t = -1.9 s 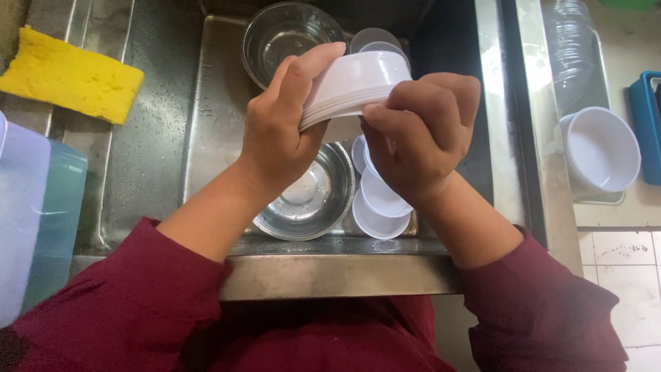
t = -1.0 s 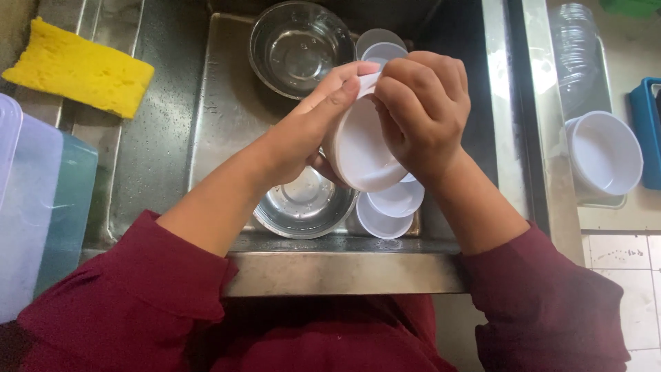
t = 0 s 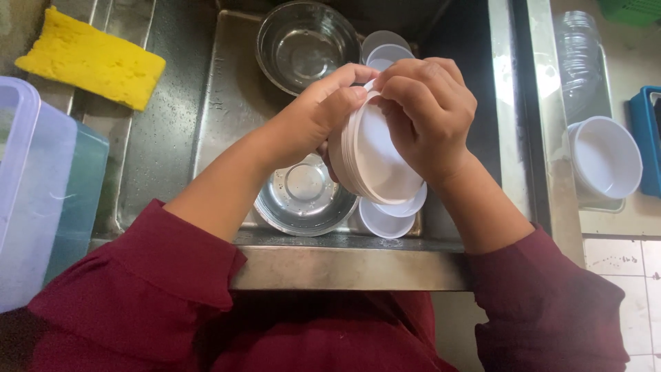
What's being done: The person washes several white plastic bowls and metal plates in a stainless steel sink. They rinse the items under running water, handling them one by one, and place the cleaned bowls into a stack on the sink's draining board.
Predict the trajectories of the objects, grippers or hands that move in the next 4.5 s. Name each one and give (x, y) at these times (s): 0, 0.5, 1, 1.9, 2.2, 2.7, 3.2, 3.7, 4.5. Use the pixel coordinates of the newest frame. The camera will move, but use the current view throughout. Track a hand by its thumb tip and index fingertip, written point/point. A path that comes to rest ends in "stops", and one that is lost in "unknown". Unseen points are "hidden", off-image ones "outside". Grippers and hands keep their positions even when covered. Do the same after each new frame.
stack of white plastic bowls: (362, 147) (366, 144) (362, 152) (361, 149) (359, 143) (369, 119) (370, 111) (338, 59) (343, 78)
white plastic bowl: (384, 151) (380, 148) (371, 155) (374, 150) (373, 143) (378, 126) (441, 58) (381, 86) (413, 62)
left hand: (363, 90)/(384, 83) (362, 86)/(376, 88) (359, 92)/(379, 98) (359, 93)/(381, 96) (363, 97)/(380, 90) (352, 82)/(377, 70) (335, 66)/(350, 56) (317, 80)/(310, 37) (312, 82)/(307, 47)
right hand: (387, 79)/(385, 98) (359, 89)/(372, 82) (359, 92)/(404, 100) (365, 92)/(401, 92) (382, 99)/(408, 93) (402, 69)/(411, 68) (491, 34)/(524, 26) (419, 98)/(402, 50) (440, 63)/(433, 56)

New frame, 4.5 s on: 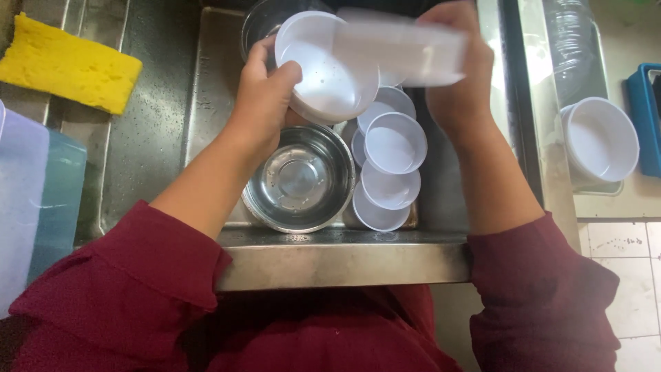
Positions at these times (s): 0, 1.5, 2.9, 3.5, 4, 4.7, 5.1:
stack of white plastic bowls: (325, 70) (299, 110) (218, 133) (208, 120) stops
white plastic bowl: (400, 50) (387, 84) (389, 79) stops
white plastic bowl: (396, 144) (396, 144) (396, 144) (398, 145) (391, 147) (291, 181) (298, 180)
left hand: (293, 76)/(288, 40) (282, 89)/(288, 60) (205, 105)/(214, 90) (219, 94)/(216, 82) (287, 108)/(268, 81) (278, 116)/(258, 96) (278, 116)/(259, 100)
right hand: (425, 50)/(419, 42) (412, 82)/(426, 70) (416, 115)/(427, 105) (410, 136)/(420, 113) (418, 125)/(410, 111) (315, 178)/(321, 159) (320, 155)/(308, 145)

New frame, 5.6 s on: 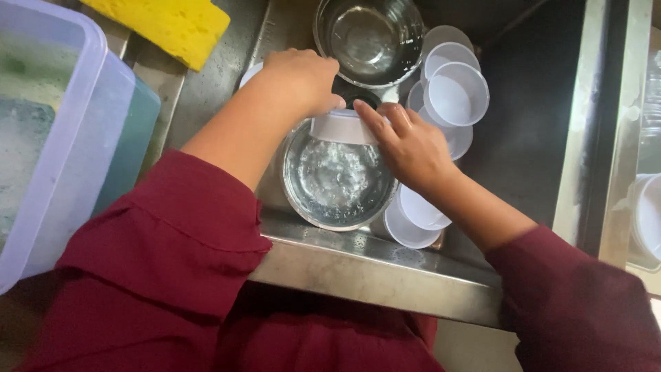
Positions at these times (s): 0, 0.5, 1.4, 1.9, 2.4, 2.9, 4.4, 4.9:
white plastic bowl: (345, 127) (330, 155) (450, 162) (463, 158) (472, 143) (448, 125) hidden hidden
left hand: (344, 101)/(326, 80) (338, 101)/(322, 82) (339, 101)/(323, 74) (342, 101)/(325, 72) (342, 102)/(327, 73) (395, 104)/(380, 78) (361, 118)/(351, 94) (352, 115)/(341, 89)
right hand: (385, 135)/(361, 107) (355, 158)/(352, 139) (480, 146)/(456, 132) (488, 139)/(463, 131) (502, 130)/(476, 125) (478, 121)/(463, 116) unknown

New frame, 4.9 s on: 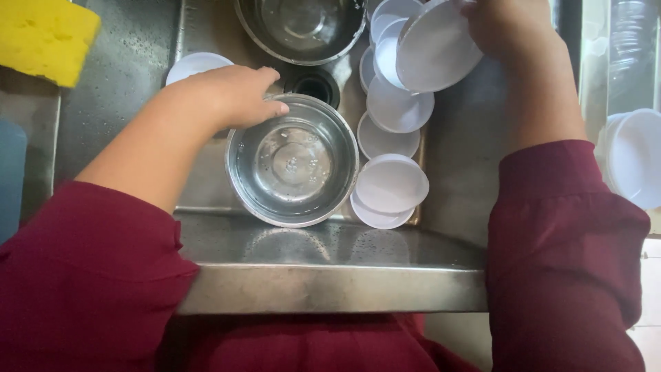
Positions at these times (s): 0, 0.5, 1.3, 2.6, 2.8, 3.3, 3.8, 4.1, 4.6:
white plastic bowl: hidden (447, 62) (397, 178) (311, 110) (293, 127) (293, 143) (299, 141) (347, 47) (308, 82)
left hand: (284, 106)/(272, 77) (283, 104)/(271, 77) (278, 104)/(267, 73) (262, 125)/(263, 87) (261, 109)/(263, 98) (279, 104)/(271, 75) (254, 95)/(267, 79) (267, 104)/(265, 88) (300, 101)/(293, 62)

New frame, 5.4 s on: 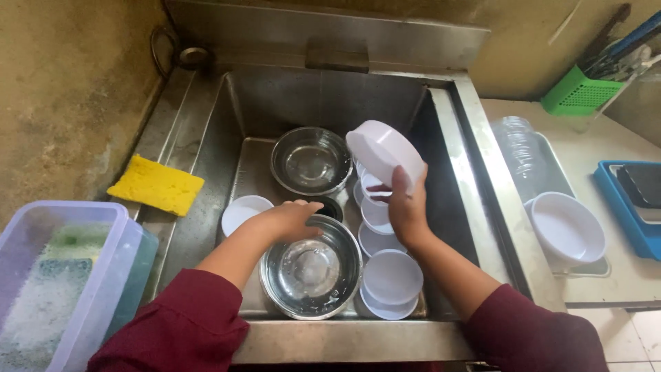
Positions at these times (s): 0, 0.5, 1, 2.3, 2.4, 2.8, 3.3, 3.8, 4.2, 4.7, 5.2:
white plastic bowl: (385, 155) (332, 208) (376, 164) (376, 172) (352, 185) (331, 208) (384, 167) (373, 174) (353, 190) (376, 169) (337, 204)
left hand: (321, 231)/(318, 205) (329, 230)/(321, 203) (327, 227)/(326, 194) (330, 233)/(328, 201) (330, 234)/(327, 202) (340, 236)/(325, 203) (331, 234)/(329, 203) stops
right hand: (406, 169)/(405, 157) (362, 206)/(353, 183) (379, 176)/(367, 171) (367, 184)/(367, 170) (366, 196)/(370, 185) (360, 212)/(359, 194) (373, 187)/(364, 186) (365, 206)/(361, 188) (368, 205)/(365, 187) (366, 185)/(364, 168) (366, 202)/(361, 179)

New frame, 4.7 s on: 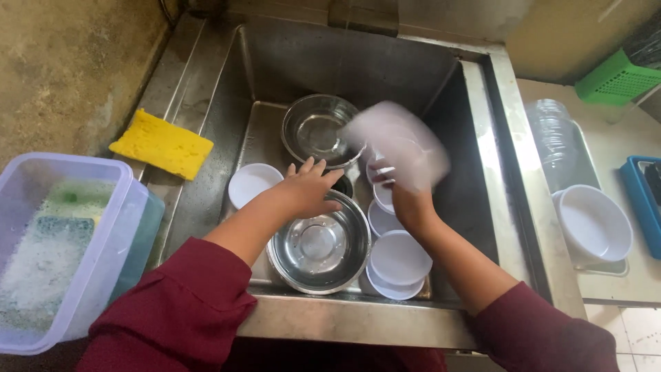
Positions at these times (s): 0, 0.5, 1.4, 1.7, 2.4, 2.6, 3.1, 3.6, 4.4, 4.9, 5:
white plastic bowl: (397, 145) (351, 179) (375, 156) (384, 160) (421, 171) (509, 152) (600, 201) (596, 205) (581, 204) (576, 205) (573, 199)
left hand: (341, 206)/(339, 172) (343, 208)/(333, 175) (365, 182)/(346, 185) (363, 168)/(358, 155) (365, 173)/(364, 168) (362, 175)/(361, 167) (374, 189)/(368, 180) (375, 194)/(369, 183) (369, 199)/(367, 188) stops
right hand: (385, 161)/(383, 142) (383, 179)/(380, 154) (388, 185)/(387, 177) (394, 190)/(384, 189) (458, 149)/(457, 148) (555, 149)/(555, 150) (650, 221)/(650, 211) (648, 220)/(642, 209) (589, 177)/(609, 189) (581, 178)/(605, 194) (584, 174)/(611, 190)

